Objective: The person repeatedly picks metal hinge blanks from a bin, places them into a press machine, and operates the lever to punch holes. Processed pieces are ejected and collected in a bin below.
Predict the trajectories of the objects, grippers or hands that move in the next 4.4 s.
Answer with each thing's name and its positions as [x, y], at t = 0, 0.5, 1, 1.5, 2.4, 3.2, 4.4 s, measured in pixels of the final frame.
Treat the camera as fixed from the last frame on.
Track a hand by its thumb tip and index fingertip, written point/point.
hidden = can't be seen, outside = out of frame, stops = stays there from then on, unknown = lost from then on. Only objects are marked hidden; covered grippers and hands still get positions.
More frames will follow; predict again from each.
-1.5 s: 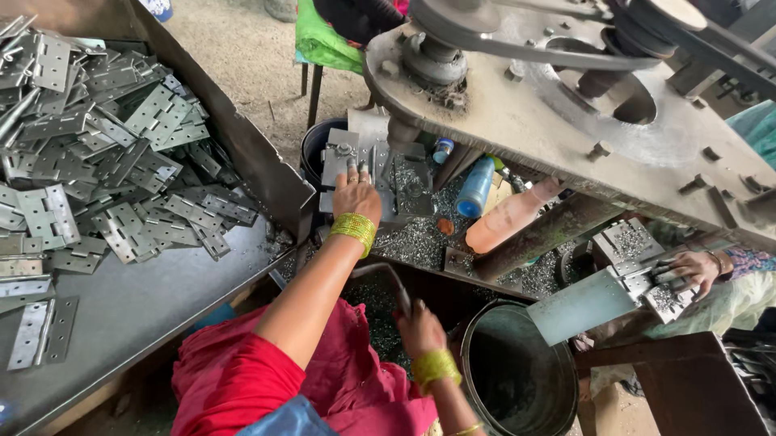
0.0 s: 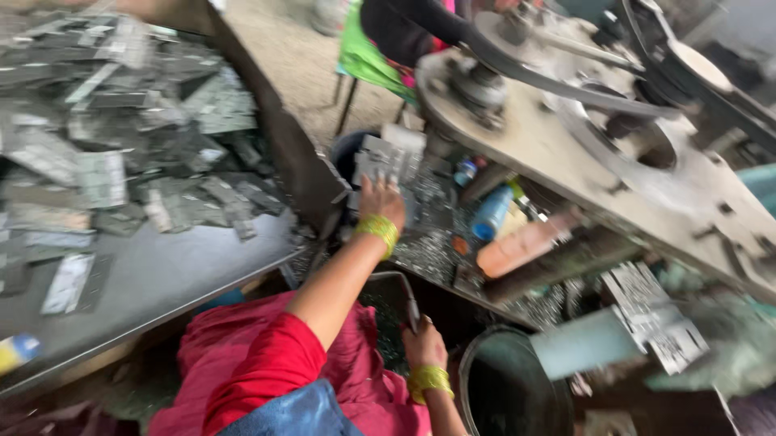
bent metal press lever: [403, 283] [413, 246] [406, 241] [407, 243] [401, 249] [403, 264] [398, 284]
steel hinge: [386, 163] [401, 171] [401, 171] [401, 171] [401, 171] [401, 171] [404, 150]
steel hinge: [76, 283] [68, 283] [207, 265] [207, 265] hidden hidden hidden
steel hinge: hidden outside outside [76, 254] [314, 232] [395, 196] [395, 183]
left hand: [395, 199]/[394, 186] [129, 246]/[99, 230] [160, 242]/[147, 230] [112, 258]/[44, 244] [300, 239]/[297, 230] [397, 213]/[386, 213] [400, 206]/[392, 194]
right hand: [408, 326]/[417, 322] [438, 252]/[457, 256] [444, 243]/[462, 253] [447, 253]/[458, 259] [418, 272]/[427, 275] [403, 300]/[423, 281] [398, 320]/[412, 318]

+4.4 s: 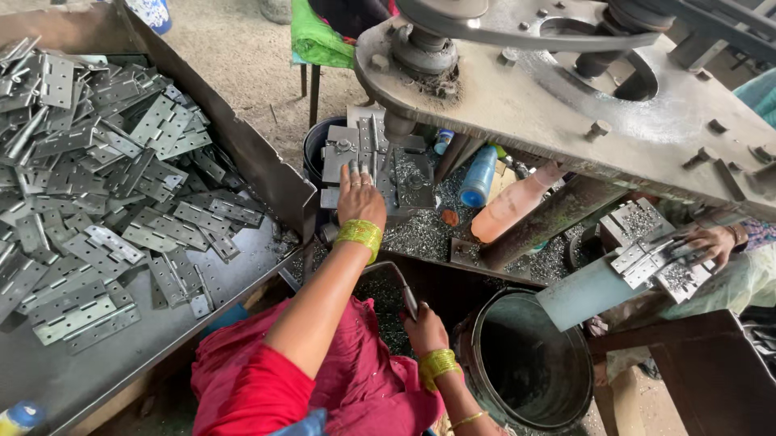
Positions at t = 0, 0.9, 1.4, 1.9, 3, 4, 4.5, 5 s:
bent metal press lever: [395, 270] [397, 253] [395, 244] [394, 270] [399, 244] [399, 259] stops
steel hinge: [366, 170] [366, 162] [366, 135] [370, 130] [367, 115] [367, 115] [367, 115] hidden
steel hinge: hidden hidden hidden hidden [365, 203] [369, 178] [371, 176] [372, 166]
left hand: [379, 191]/[370, 179] [370, 194]/[365, 185] [367, 178]/[364, 172] [371, 172]/[366, 163] [372, 222]/[367, 192] [380, 198]/[367, 190] [373, 194]/[364, 186] [373, 197]/[366, 192]
right hand: [402, 306]/[416, 300] [407, 277]/[422, 267] [401, 263]/[416, 249] [403, 311]/[416, 304] [406, 245]/[416, 239] [410, 294]/[426, 284] [410, 297]/[424, 285] [405, 304]/[420, 297]

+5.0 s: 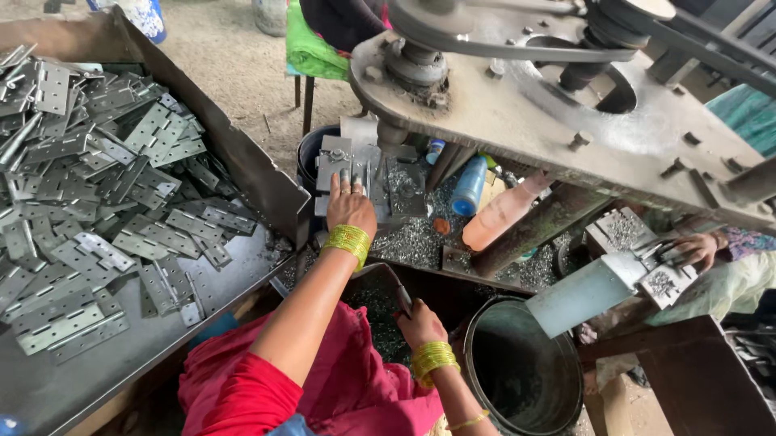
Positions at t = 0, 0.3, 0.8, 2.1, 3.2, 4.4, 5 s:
bent metal press lever: [388, 270] [387, 274] [391, 264] [391, 261] [379, 235] [387, 254] [388, 270]
steel hinge: [229, 220] [229, 220] [229, 220] [229, 220] [228, 217] [363, 202] [363, 193]
left hand: [365, 205]/[358, 200] [366, 194]/[359, 185] [368, 187]/[359, 180] [358, 213]/[355, 189] [239, 223]/[241, 223] [376, 229]/[366, 215] [370, 218]/[358, 217]
right hand: [397, 312]/[412, 305] [394, 313]/[410, 305] [398, 301]/[416, 297] [409, 304]/[417, 295] [405, 242]/[420, 225] [384, 285]/[403, 259] [398, 304]/[412, 299]

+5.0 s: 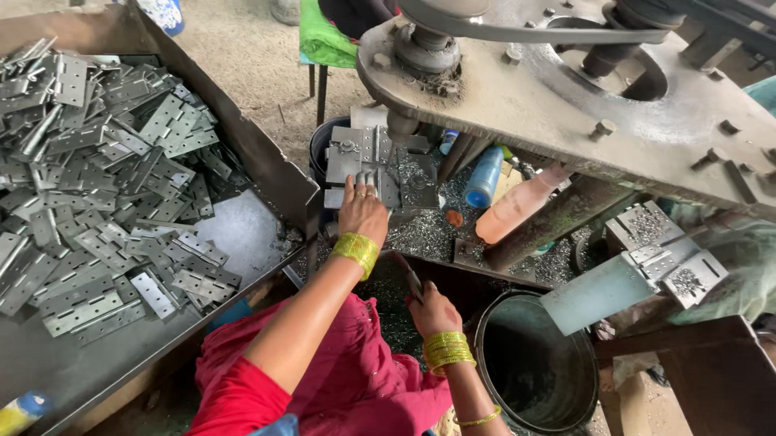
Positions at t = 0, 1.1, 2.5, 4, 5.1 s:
steel hinge: [378, 145] [375, 138] [375, 129] hidden hidden
steel hinge: [375, 184] [371, 175] [370, 168] [372, 152] [374, 146]
left hand: [382, 209]/[370, 208] [382, 202]/[374, 195] [374, 195]/[369, 187] [377, 197]/[368, 193] [376, 182]/[372, 177]
right hand: [409, 296]/[424, 292] [409, 298]/[424, 293] [407, 292]/[426, 288] [407, 296]/[424, 291] [404, 310]/[418, 307]

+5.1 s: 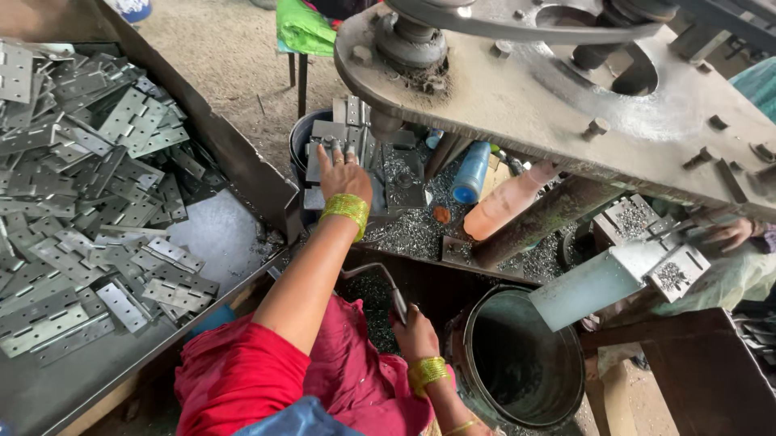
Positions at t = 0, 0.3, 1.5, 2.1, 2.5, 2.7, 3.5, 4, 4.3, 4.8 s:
bent metal press lever: [383, 270] [384, 260] [383, 247] [386, 251] [386, 257] [386, 255] [385, 265] [383, 267] [385, 257] [390, 259]
steel hinge: [356, 140] [353, 127] [357, 109] [357, 109] [357, 109] hidden hidden hidden hidden hidden
steel hinge: hidden hidden [355, 195] [356, 175] [356, 176] [357, 177] [355, 170] [354, 159] [356, 146] [342, 148]
left hand: [360, 179]/[356, 173] [359, 187]/[356, 174] [367, 211]/[353, 196] [375, 195]/[355, 184] [371, 202]/[352, 189] [368, 201]/[356, 192] [358, 197]/[353, 193] [358, 186]/[352, 175] [363, 178]/[355, 170] [356, 191]/[354, 169]
right hand: [392, 310]/[406, 306] [399, 301]/[415, 289] [403, 260]/[410, 255] [401, 281]/[416, 265] [398, 294]/[411, 288] [397, 292]/[413, 289] [393, 308]/[407, 305] [389, 309]/[403, 307] [395, 295]/[413, 287] [402, 305]/[411, 302]

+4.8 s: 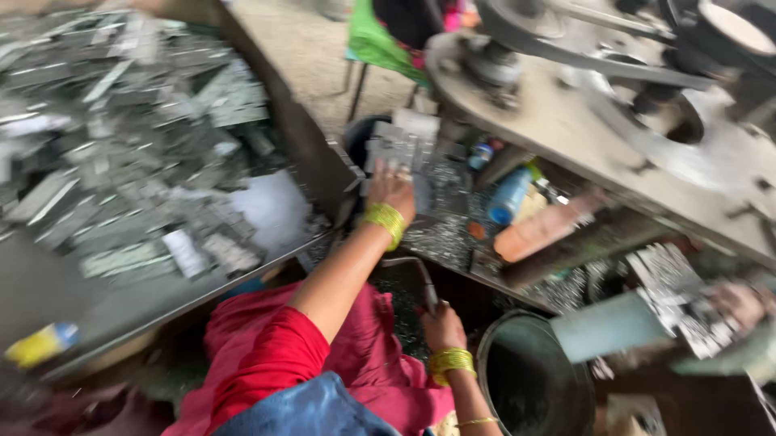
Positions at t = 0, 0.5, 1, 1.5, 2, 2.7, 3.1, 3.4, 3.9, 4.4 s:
bent metal press lever: [420, 265] [413, 229] [419, 226] [419, 232] [425, 251] [415, 267] [420, 257] [414, 268] [413, 270] [417, 261]
steel hinge: [401, 151] [416, 154] [416, 154] [416, 154] [416, 154] [416, 154] [418, 144] [418, 135] [420, 129] [420, 126]
steel hinge: [230, 252] [230, 252] [234, 249] [322, 234] [411, 194] [406, 182] [408, 176] [407, 169] [409, 163] [409, 158]
left hand: [404, 193]/[404, 173] [215, 249]/[198, 221] [230, 236]/[223, 231] [319, 228]/[321, 218] [421, 224]/[411, 211] [412, 200]/[402, 190] [403, 206]/[396, 205] [414, 197]/[403, 183] [407, 193]/[401, 187] [410, 186]/[405, 177]
right hand: [424, 310]/[432, 309] [448, 240]/[463, 230] [446, 227]/[459, 228] [435, 253]/[449, 254] [422, 281]/[446, 257] [421, 303]/[430, 296] [426, 295]/[438, 292] [417, 312]/[432, 303] [416, 312]/[433, 306] [420, 298]/[438, 296]

